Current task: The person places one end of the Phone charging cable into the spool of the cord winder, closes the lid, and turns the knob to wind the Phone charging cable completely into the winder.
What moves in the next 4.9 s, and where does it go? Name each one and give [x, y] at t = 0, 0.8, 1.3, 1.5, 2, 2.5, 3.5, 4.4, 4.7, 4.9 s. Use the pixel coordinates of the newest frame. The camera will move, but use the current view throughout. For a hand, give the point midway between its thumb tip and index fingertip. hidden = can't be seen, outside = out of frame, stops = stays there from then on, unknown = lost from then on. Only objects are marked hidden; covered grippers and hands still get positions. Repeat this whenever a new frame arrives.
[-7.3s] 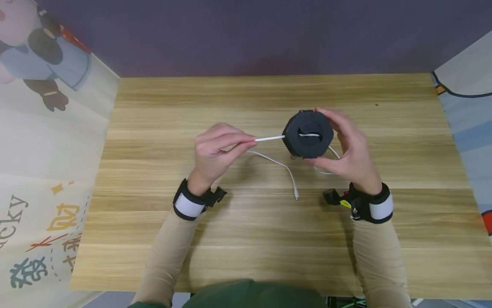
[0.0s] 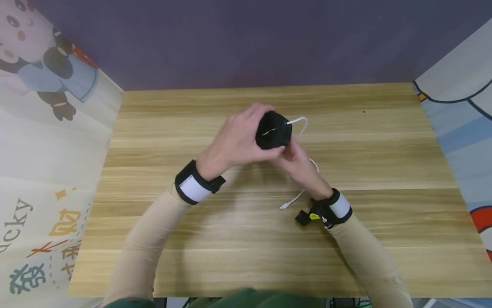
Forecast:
black cord winder: hidden [276, 133] [273, 136] [269, 139] [268, 143] [266, 150] [264, 157] [263, 159] [265, 159] [266, 161]
white phone charging cable: hidden [296, 115] [302, 119] [297, 121] [292, 127] [279, 131] [267, 140] stops

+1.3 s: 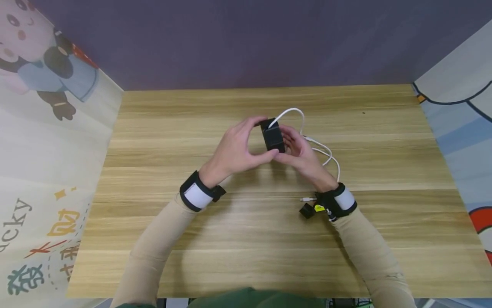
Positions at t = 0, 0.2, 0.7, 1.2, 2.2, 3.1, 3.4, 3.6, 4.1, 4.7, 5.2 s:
black cord winder: [273, 136] [269, 139] [268, 144] [266, 150] [264, 157] stops
white phone charging cable: [302, 120] [297, 121] [292, 127] [280, 131] [267, 141] [266, 142] [269, 143] [269, 142] [263, 138] [257, 137] [256, 137]
left hand: [275, 134] [271, 137] [266, 145] [262, 152] [260, 160] [256, 159] [266, 162] [272, 165] [265, 161] stops
right hand: [277, 140] [277, 141] [274, 145] [272, 152] [270, 158] stops

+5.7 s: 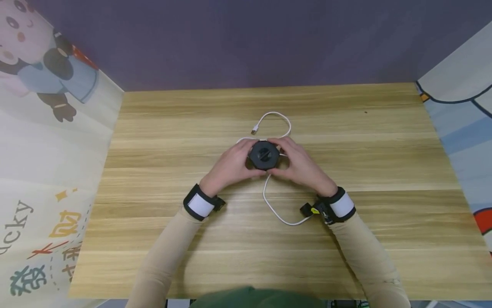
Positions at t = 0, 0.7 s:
white phone charging cable: [258, 139] [247, 151]

